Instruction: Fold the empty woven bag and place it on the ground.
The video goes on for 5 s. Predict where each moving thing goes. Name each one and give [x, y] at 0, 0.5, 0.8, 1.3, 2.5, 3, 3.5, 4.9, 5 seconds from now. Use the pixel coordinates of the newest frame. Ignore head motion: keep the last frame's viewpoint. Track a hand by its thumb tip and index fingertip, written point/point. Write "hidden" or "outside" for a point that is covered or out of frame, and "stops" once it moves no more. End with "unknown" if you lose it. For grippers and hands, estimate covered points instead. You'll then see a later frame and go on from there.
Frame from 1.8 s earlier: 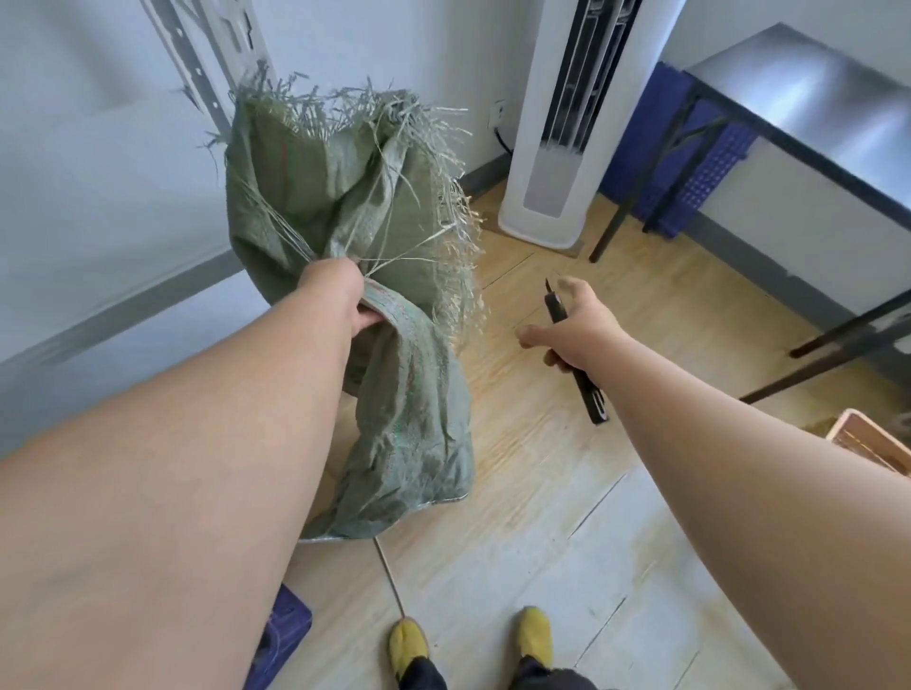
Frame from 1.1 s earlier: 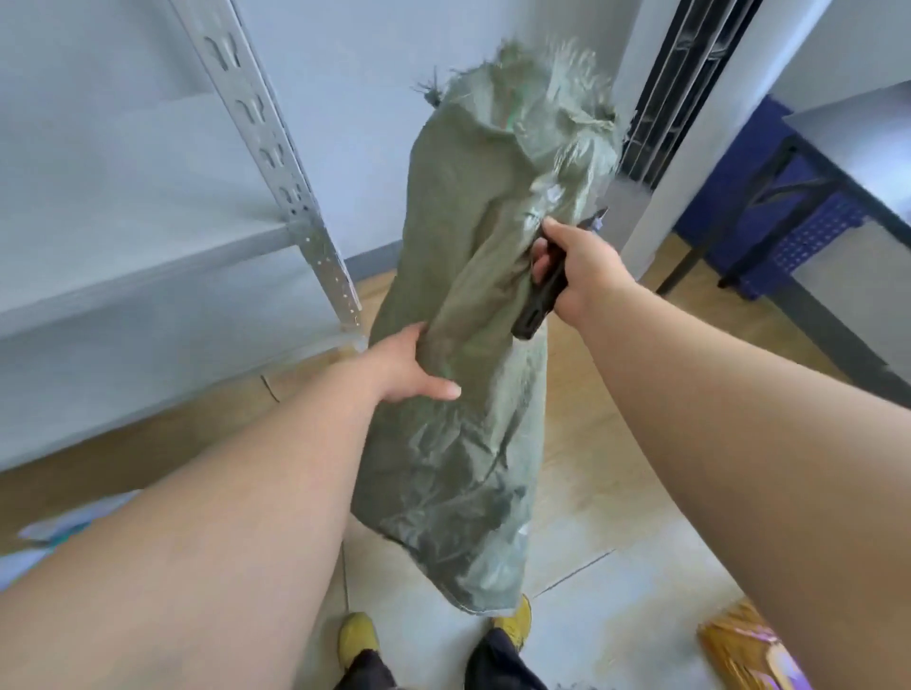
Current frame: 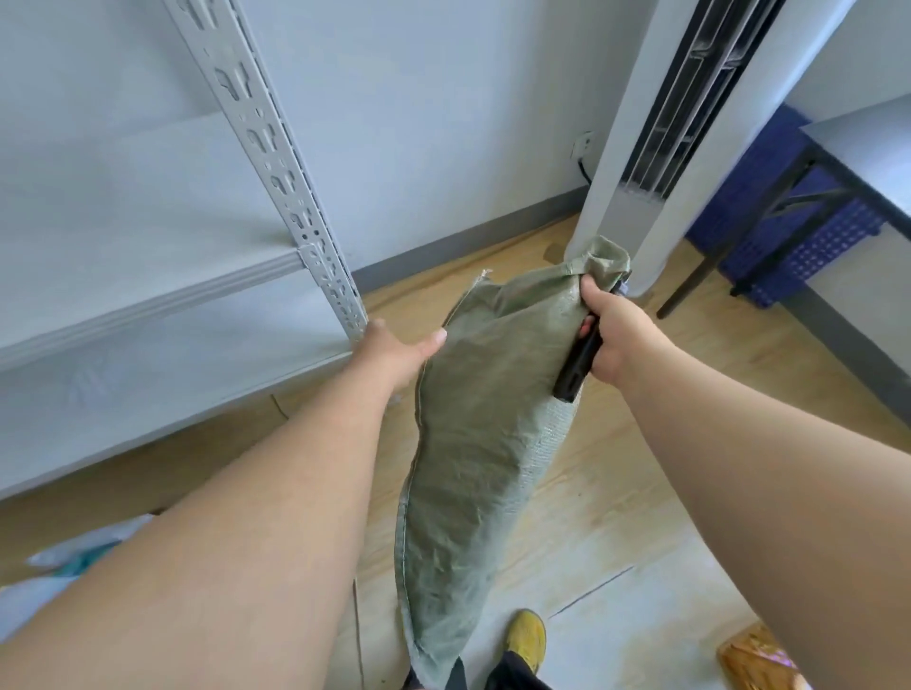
green woven bag: [484, 427] [475, 388] [490, 376] [514, 390] [416, 345] [412, 352] [442, 366] [617, 361] [609, 357]
black utility knife: [589, 341] [646, 351] [616, 295] [640, 292] [544, 260] [493, 319] [507, 309] [747, 187] [723, 190]
left hand: [445, 327]/[379, 322] [451, 315]/[448, 281] [491, 271]/[510, 234] [391, 330]/[375, 335] [285, 237]/[286, 221] [387, 194]/[379, 178] [470, 233]/[440, 194] [518, 316]/[523, 304] [503, 323]/[520, 311]
right hand: [574, 275]/[572, 287] [608, 291]/[635, 296] [574, 230]/[594, 233] [624, 225]/[636, 228] [509, 196]/[529, 188] [433, 265]/[453, 260] [476, 283]/[446, 232] [691, 132]/[712, 106] [669, 146]/[680, 114]

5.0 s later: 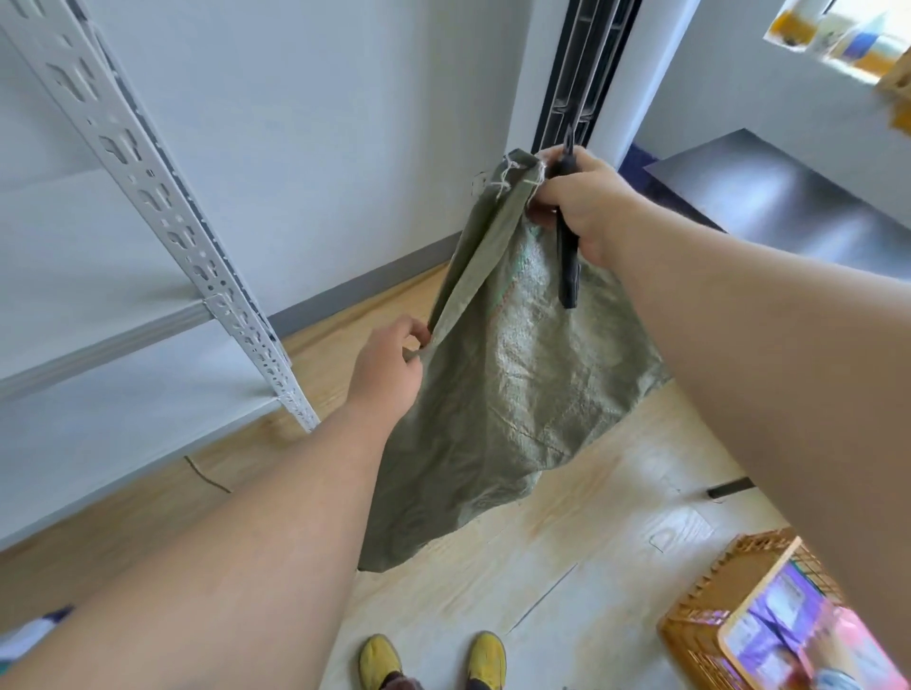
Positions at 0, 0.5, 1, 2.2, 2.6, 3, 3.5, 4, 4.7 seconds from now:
green woven bag: [505, 370] [477, 365] [488, 368] [434, 350] [464, 324] [465, 303] [461, 302] [448, 324] [431, 385]
black utility knife: [568, 228] [514, 213] [511, 270] [567, 320] [582, 282] [574, 271] [566, 280] [524, 377] [492, 413]
left hand: [413, 352]/[427, 339] [401, 384]/[389, 389] [427, 325]/[416, 330] [387, 241]/[374, 247] [434, 257]/[417, 254] [424, 220]/[406, 228] [405, 241]/[377, 247] [435, 242]/[424, 224] [431, 434]/[426, 397]
right hand: [524, 196]/[526, 172] [483, 172]/[488, 146] [501, 281]/[495, 264] [549, 256]/[555, 271] [545, 247]/[558, 251] [527, 246]/[538, 236] [540, 244]/[549, 246] [508, 363]/[508, 360] [476, 389]/[484, 402]

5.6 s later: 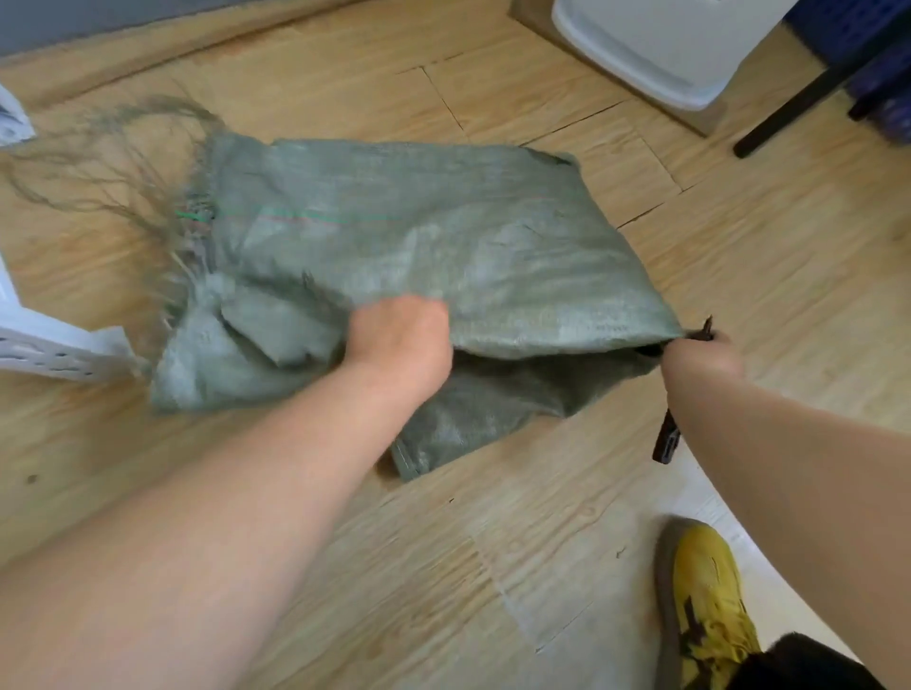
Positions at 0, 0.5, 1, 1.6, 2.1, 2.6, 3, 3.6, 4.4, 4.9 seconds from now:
green woven bag: [420, 277] [407, 303] [382, 285] [324, 305] [312, 321] [308, 362] [356, 320] [301, 288] [290, 334] [322, 354]
black utility knife: [682, 398] [680, 405] [602, 398] [377, 381] [445, 370] [475, 374] [518, 405] [312, 353] [428, 414] [477, 444]
left hand: [430, 335]/[433, 324] [351, 418]/[391, 366] [433, 426]/[426, 371] [313, 256]/[336, 293] [272, 319]/[250, 304] [342, 337]/[328, 279] [450, 336]/[407, 285] [193, 222]/[255, 266] [303, 381]/[285, 305] [323, 325]/[311, 269]
right hand: [678, 340]/[687, 333] [620, 351]/[650, 374] [551, 352]/[564, 345] [361, 413]/[351, 385] [431, 394]/[427, 338] [457, 385]/[467, 358] [452, 358]/[467, 348] [257, 399]/[279, 306] [387, 422]/[346, 410] [440, 458]/[399, 439]

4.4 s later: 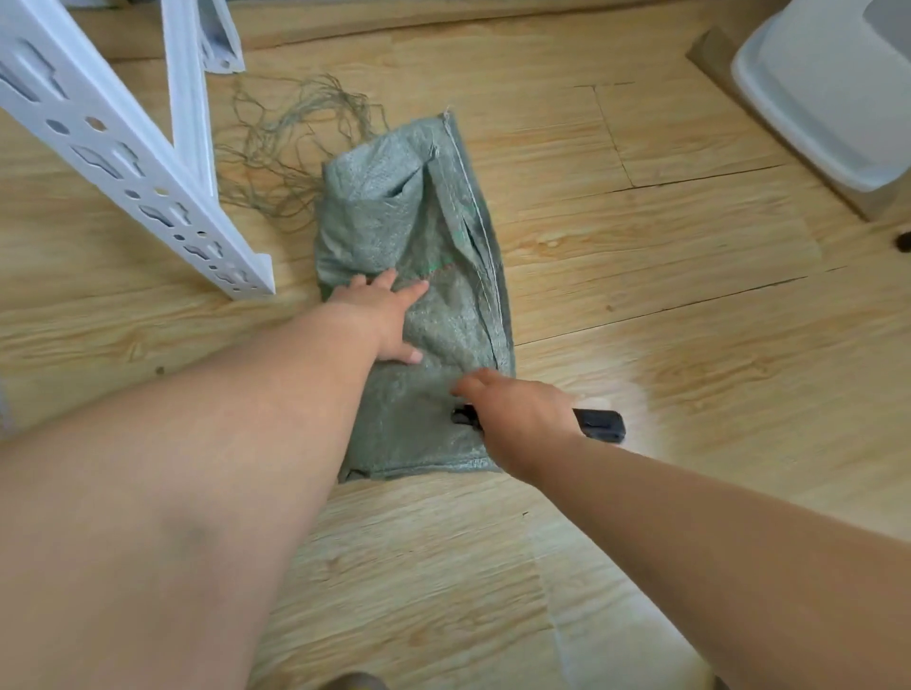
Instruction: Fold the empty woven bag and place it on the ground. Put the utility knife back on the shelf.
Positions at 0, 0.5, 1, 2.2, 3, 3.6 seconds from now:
green woven bag: [420, 306] [436, 334] [395, 269] [313, 233] stops
black utility knife: [541, 421] [576, 466] [510, 427] outside hidden hidden
left hand: [421, 354]/[421, 277] [447, 306]/[448, 250] [481, 392]/[458, 329] [257, 46]/[298, 127] unknown
right hand: [498, 417]/[458, 393] [535, 469]/[491, 437] [520, 438]/[487, 403] outside unknown

